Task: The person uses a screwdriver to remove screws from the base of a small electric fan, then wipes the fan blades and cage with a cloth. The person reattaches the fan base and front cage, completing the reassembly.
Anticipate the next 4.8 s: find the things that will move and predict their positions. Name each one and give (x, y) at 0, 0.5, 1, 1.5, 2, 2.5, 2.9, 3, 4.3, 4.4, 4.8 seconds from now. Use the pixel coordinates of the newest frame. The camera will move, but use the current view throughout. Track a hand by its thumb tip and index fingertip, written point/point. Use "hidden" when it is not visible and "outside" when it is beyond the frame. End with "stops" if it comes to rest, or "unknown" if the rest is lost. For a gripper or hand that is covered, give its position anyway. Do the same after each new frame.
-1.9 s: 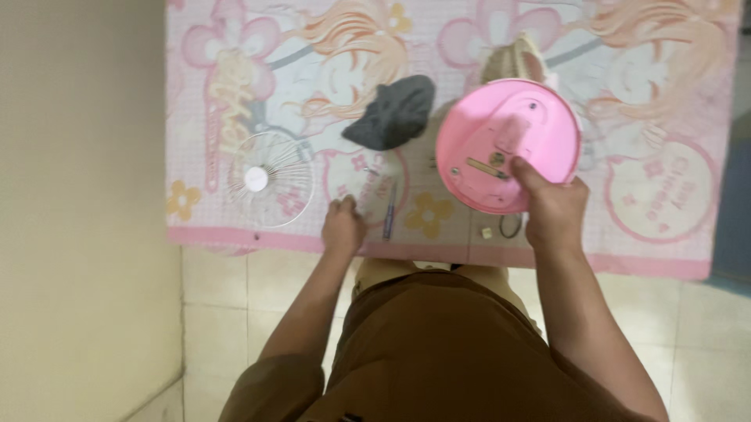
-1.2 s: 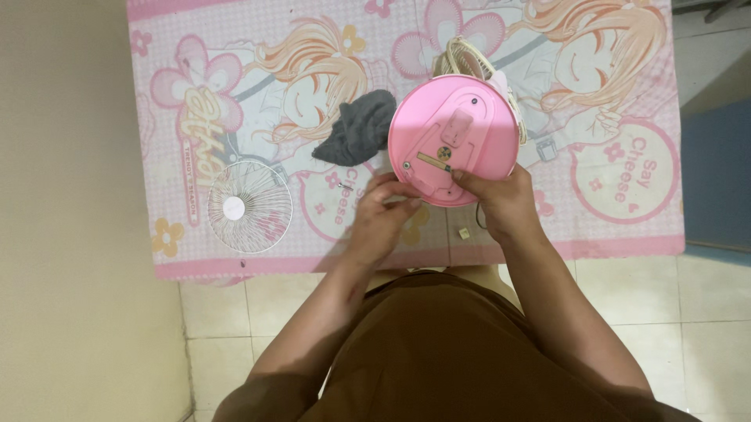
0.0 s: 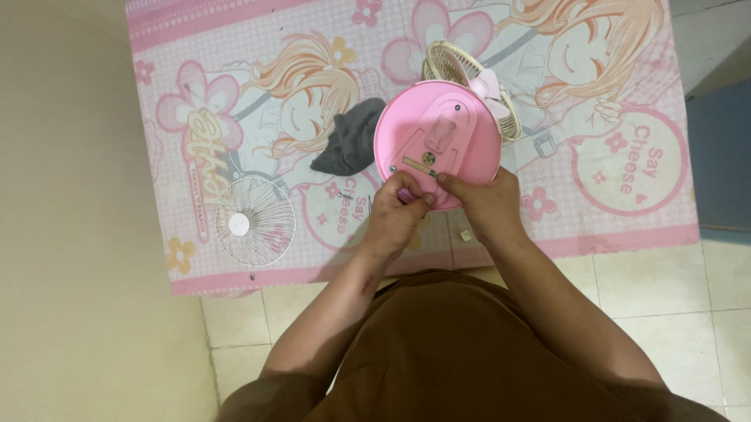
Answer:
purple-handled screwdriver: hidden hidden hidden (374, 216) (359, 196) (393, 216) (395, 214) (395, 215) (398, 216) (397, 218) (413, 207)
left hand: (433, 197)/(419, 196) (429, 196)/(418, 197) (430, 199)/(425, 192) (390, 232)/(367, 222) (359, 211)/(358, 192) (386, 224)/(381, 215) (387, 224)/(383, 216) (387, 224)/(384, 217) (398, 229)/(395, 211) (402, 225)/(386, 200) (394, 240)/(404, 225)
right hand: (443, 178)/(452, 164) (440, 190)/(443, 177) (442, 189)/(449, 172) (442, 185)/(449, 170) (442, 186)/(450, 171) (441, 184)/(448, 171) (439, 185)/(447, 173) (439, 186)/(448, 173) (432, 184)/(441, 174) stops

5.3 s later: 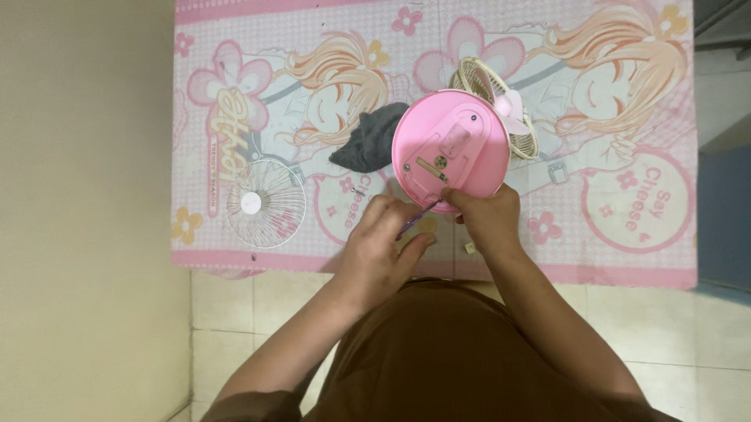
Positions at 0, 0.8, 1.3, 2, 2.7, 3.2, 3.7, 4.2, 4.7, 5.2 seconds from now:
small pink and cream electric fan: (459, 143) (460, 144) (462, 145) (460, 146) (460, 145) (460, 145) (462, 146) (476, 167) (484, 170) (485, 172)
purple-handled screwdriver: (414, 219) (424, 208) (421, 212) (424, 212) (412, 218) (413, 215) (415, 223) (355, 228) hidden hidden
left hand: (428, 237)/(421, 209) (406, 234)/(414, 219) (411, 238)/(409, 213) (407, 233)/(413, 217) (409, 227)/(397, 234) (409, 225)/(401, 231) (412, 240)/(396, 240) (365, 234)/(360, 226) (411, 181)/(404, 175) (497, 141)/(486, 126)
right hand: (448, 192)/(455, 186) (446, 191)/(456, 185) (448, 192)/(456, 187) (448, 193)/(458, 185) (448, 193)/(456, 186) (446, 201)/(454, 195) (449, 203)/(457, 196) (458, 239)/(466, 227) (458, 257)/(466, 240) (453, 269)/(458, 246)

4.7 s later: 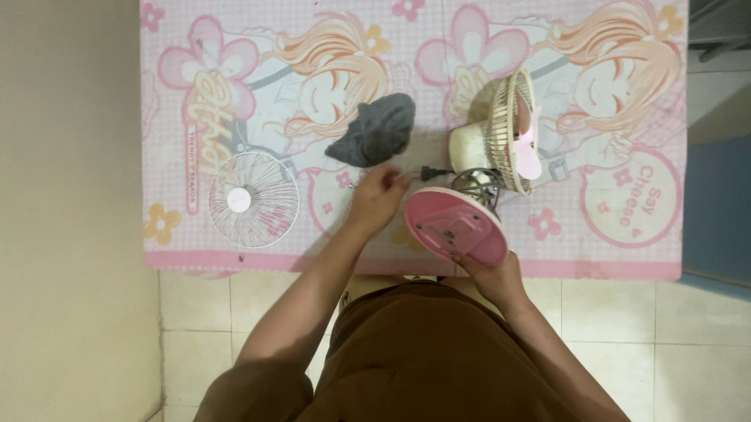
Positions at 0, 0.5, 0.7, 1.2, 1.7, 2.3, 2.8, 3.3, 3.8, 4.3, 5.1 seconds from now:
small pink and cream electric fan: (481, 170) (484, 173) (478, 165) (454, 107) (488, 103) (488, 134) (473, 136) (486, 119) (487, 116) (480, 132) (474, 145)
dark grey cloth: (373, 132) (373, 132) (373, 132) (373, 132) (373, 132) (373, 132) (373, 132) (384, 114) (366, 75) (425, 106) (502, 80)
left hand: (409, 181)/(400, 174) (499, 142)/(485, 126) (455, 146)/(448, 140) (403, 133)/(401, 102) (426, 156)/(419, 118) (410, 148)/(425, 118) (403, 141)/(415, 109) (403, 134)/(387, 87) (366, 102)/(354, 81) (428, 96)/(414, 82) (495, 105)/(478, 80)
right hand: (456, 257)/(463, 240) (451, 270)/(455, 246) (460, 285)/(457, 242) (494, 250)/(496, 183) (436, 180)/(455, 154) (424, 176)/(434, 138) (569, 179)/(563, 115) (562, 119)/(557, 104) (567, 121)/(556, 107) (555, 131)/(542, 120) (489, 152)/(531, 106)

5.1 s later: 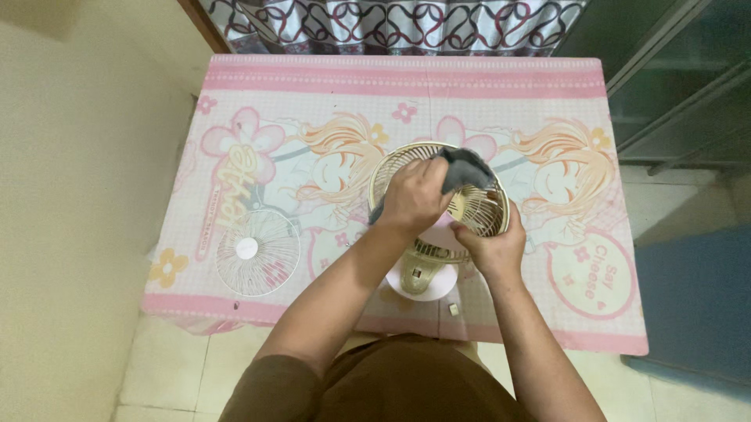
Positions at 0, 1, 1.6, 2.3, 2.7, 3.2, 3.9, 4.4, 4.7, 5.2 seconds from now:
small pink and cream electric fan: (444, 219) (445, 220) (450, 205) (441, 226) (441, 234) (436, 241) (436, 227) (431, 227) (432, 222) (426, 220)
dark grey cloth: (460, 170) (409, 180) (440, 244) (319, 206) (362, 186) (367, 209) (387, 214) (357, 207) (350, 211) (360, 261)
left hand: (458, 189)/(444, 170) (428, 215)/(403, 175) (438, 261)/(438, 232) (434, 174)/(438, 147) (407, 186)/(400, 167) (398, 211)/(407, 192) (407, 211)/(401, 191) (399, 200)/(403, 185) (389, 213)/(389, 200) (423, 273)/(402, 239)
right hand: (455, 225)/(485, 194) (462, 224)/(484, 200) (471, 218)/(495, 201) (459, 236)/(482, 213) (463, 244)/(485, 218) (484, 256)/(537, 202) (473, 207)/(466, 189) (469, 212)/(465, 191) (473, 206)/(469, 187) (475, 210)/(487, 182)

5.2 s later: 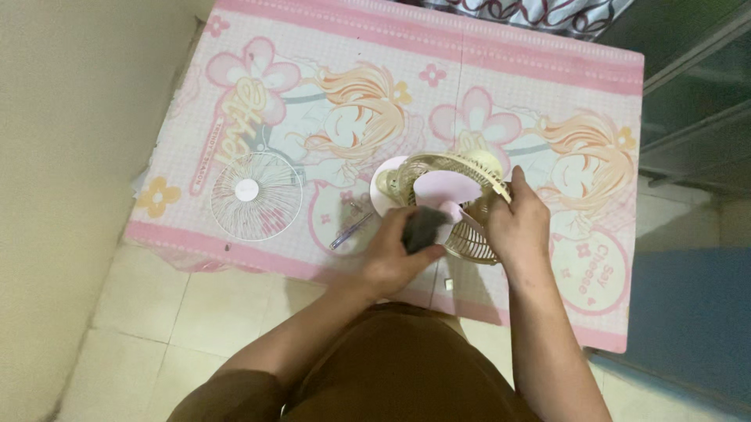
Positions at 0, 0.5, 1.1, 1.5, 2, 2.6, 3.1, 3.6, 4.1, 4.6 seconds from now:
small pink and cream electric fan: (446, 199) (475, 183) (458, 203) (462, 218) (467, 233) (474, 226) (467, 224) (448, 209) (450, 203) (441, 206)
dark grey cloth: (424, 227) (500, 264) (403, 162) (432, 150) (460, 180) (442, 187) (431, 194) (466, 206) (462, 202) (478, 161)
left hand: (439, 252)/(422, 214) (479, 265)/(507, 233) (430, 152)/(438, 145) (447, 156)/(447, 130) (497, 207)/(505, 161) (447, 165)/(436, 155) (426, 215)/(432, 183) (501, 226)/(506, 219) (498, 252)/(505, 249) (449, 179)/(474, 161)
right hand: (500, 196)/(517, 170) (542, 197)/(541, 190) (506, 177)/(518, 155) (507, 196)/(521, 192) (551, 216)/(532, 209) (552, 220)/(533, 198) (568, 209)/(537, 210) (519, 214)/(514, 205) (517, 196)/(514, 189) (513, 173)/(505, 172)

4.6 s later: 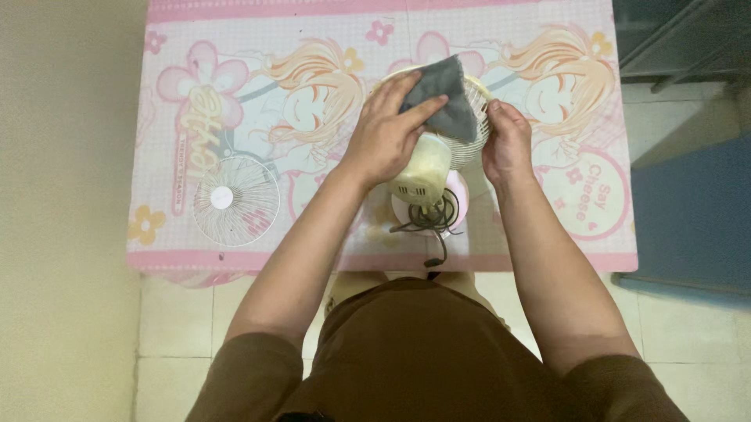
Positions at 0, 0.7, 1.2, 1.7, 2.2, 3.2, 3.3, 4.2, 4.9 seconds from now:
small pink and cream electric fan: (427, 158) (433, 137) (434, 133) (429, 148) (436, 148) (451, 149) (452, 148) (437, 155) (434, 150)
dark grey cloth: (444, 100) (442, 148) (445, 142) (383, 156) (385, 174) (412, 119) (423, 120) (408, 174) (411, 164)
left hand: (419, 128)/(438, 101) (445, 180)/(439, 148) (447, 162)/(439, 136) (420, 186)/(405, 167) (402, 170)/(398, 158) (440, 163)/(407, 111) (444, 173)/(415, 117) (443, 218)/(412, 191) (429, 204)/(411, 177)
right hand: (495, 103)/(486, 104) (502, 112)/(489, 105) (483, 161)/(474, 148) (457, 165)/(478, 152) (451, 215)/(456, 185) (435, 218)/(437, 204) (434, 221)/(442, 201) (448, 230)/(443, 210) (445, 194)/(453, 186)

